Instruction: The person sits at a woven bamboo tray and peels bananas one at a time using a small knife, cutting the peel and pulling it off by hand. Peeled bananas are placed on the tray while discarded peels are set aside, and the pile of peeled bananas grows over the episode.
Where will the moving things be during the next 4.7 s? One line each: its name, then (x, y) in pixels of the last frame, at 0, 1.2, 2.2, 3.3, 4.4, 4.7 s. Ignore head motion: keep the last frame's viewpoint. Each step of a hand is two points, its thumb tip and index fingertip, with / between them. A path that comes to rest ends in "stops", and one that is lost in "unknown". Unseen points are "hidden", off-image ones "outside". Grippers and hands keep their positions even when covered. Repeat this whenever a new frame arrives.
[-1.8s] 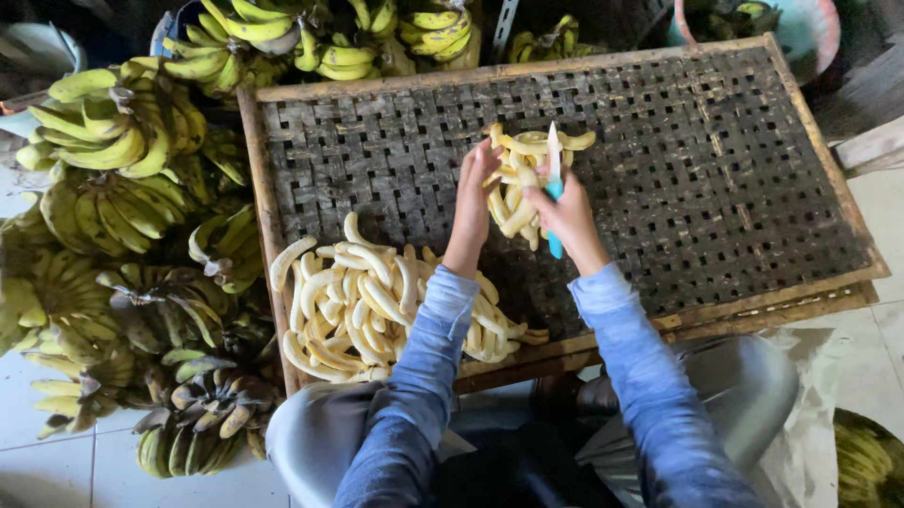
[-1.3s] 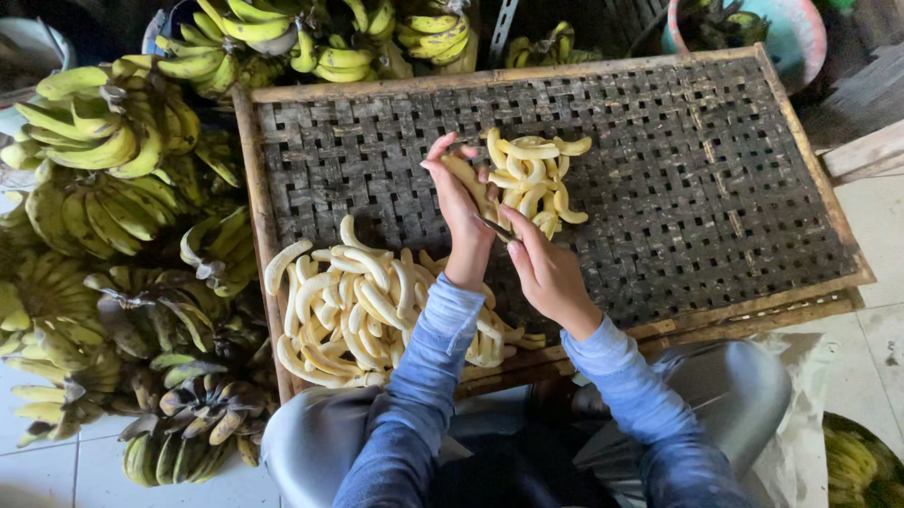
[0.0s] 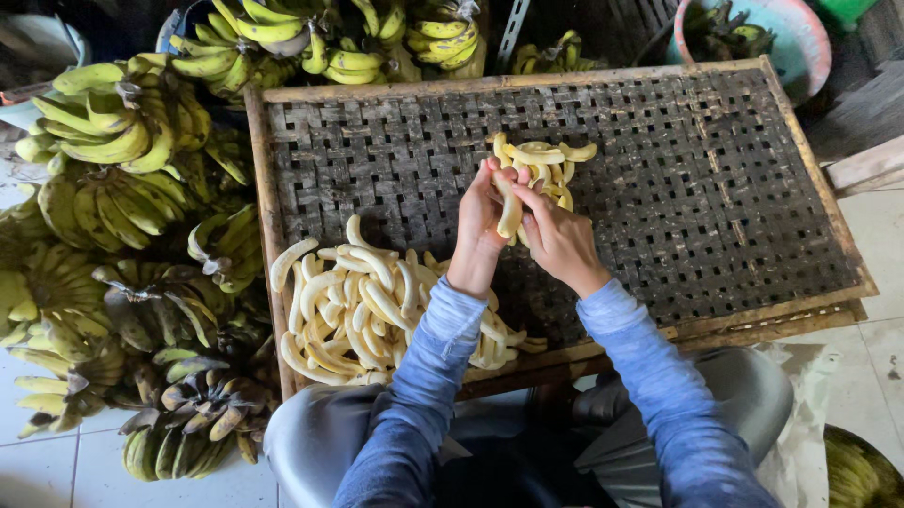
small knife with teal handle: hidden (582, 205) (486, 265) (509, 243) hidden hidden
peeled banana: hidden (462, 253) (467, 247) (473, 202) (508, 217) (517, 211)
left hand: (483, 161)/(495, 168) (475, 173)/(536, 163) (442, 143)/(464, 129) (422, 169)/(443, 170) (495, 176)/(505, 180) (507, 175)/(536, 161)
right hand: (525, 216)/(518, 185) (584, 204)/(600, 195) (483, 269)/(485, 252) (522, 254)/(514, 221) (522, 216)/(519, 184) (540, 202)/(540, 172)

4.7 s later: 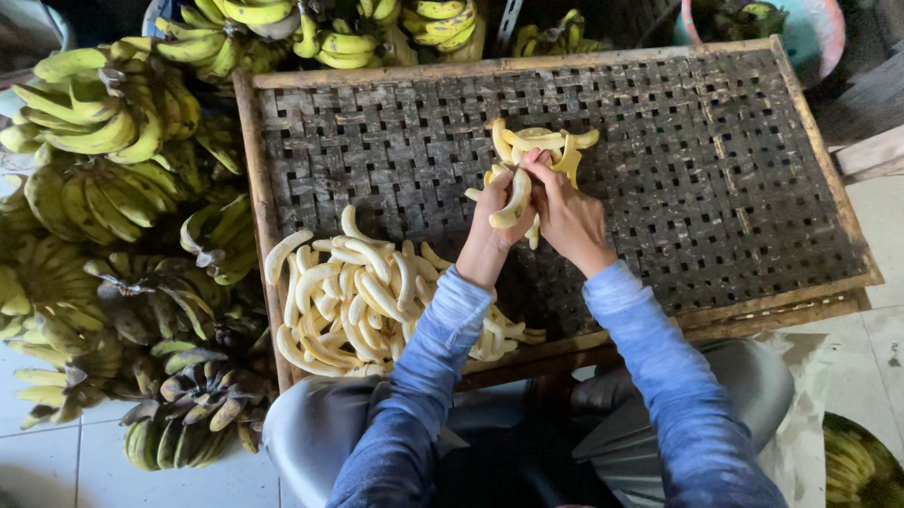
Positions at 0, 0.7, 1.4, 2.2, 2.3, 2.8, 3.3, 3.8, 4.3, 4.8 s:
small knife with teal handle: hidden (496, 286) (560, 211) (506, 241) (506, 241) hidden hidden hidden (492, 284) (483, 271)
peeled banana: (516, 200) (565, 150) (565, 150) (565, 150) (565, 150) (565, 150) (565, 150) (565, 150) hidden hidden
peeled banana: hidden hidden (511, 188) (470, 183) (474, 184) (506, 201) (522, 206) (520, 167) hidden hidden
left hand: (506, 163)/(536, 149) (479, 142)/(506, 139) (447, 134)/(445, 115) (434, 151)/(452, 136) (442, 150)/(459, 139) (480, 154)/(496, 149) (515, 165)/(530, 154) (492, 150)/(546, 141) (458, 142)/(475, 128) (461, 144)/(475, 129)
right hand: (539, 191)/(539, 161) (481, 288)/(487, 270) (535, 207)/(536, 208) (521, 255)/(516, 225) (521, 251)/(516, 219) (523, 224)/(520, 193) (531, 203)/(532, 169) (520, 248)/(525, 244) (476, 284)/(488, 280) (457, 271)/(471, 268)

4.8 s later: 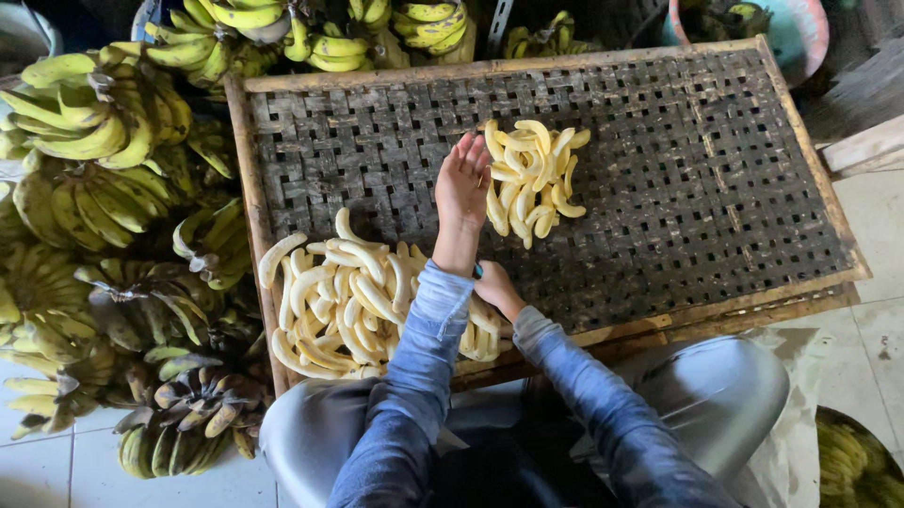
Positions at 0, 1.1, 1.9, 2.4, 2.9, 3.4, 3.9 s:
small knife with teal handle: (477, 271) (550, 218) (520, 244) (519, 232) hidden hidden hidden
peeled banana: hidden (538, 214) (493, 196) (516, 215) (529, 221) (526, 214) (488, 196)
left hand: (453, 145)/(467, 130) (477, 160)/(479, 155) (453, 157)/(468, 158) (480, 164)/(491, 167) (508, 174)/(518, 178) (514, 166)/(538, 159) (473, 157)/(524, 135)
right hand: (452, 272)/(465, 268) (529, 220)/(536, 216) (533, 256)/(528, 224) (536, 247)/(535, 213) (544, 228)/(544, 194) (536, 200)/(535, 174) (560, 236)/(576, 220)

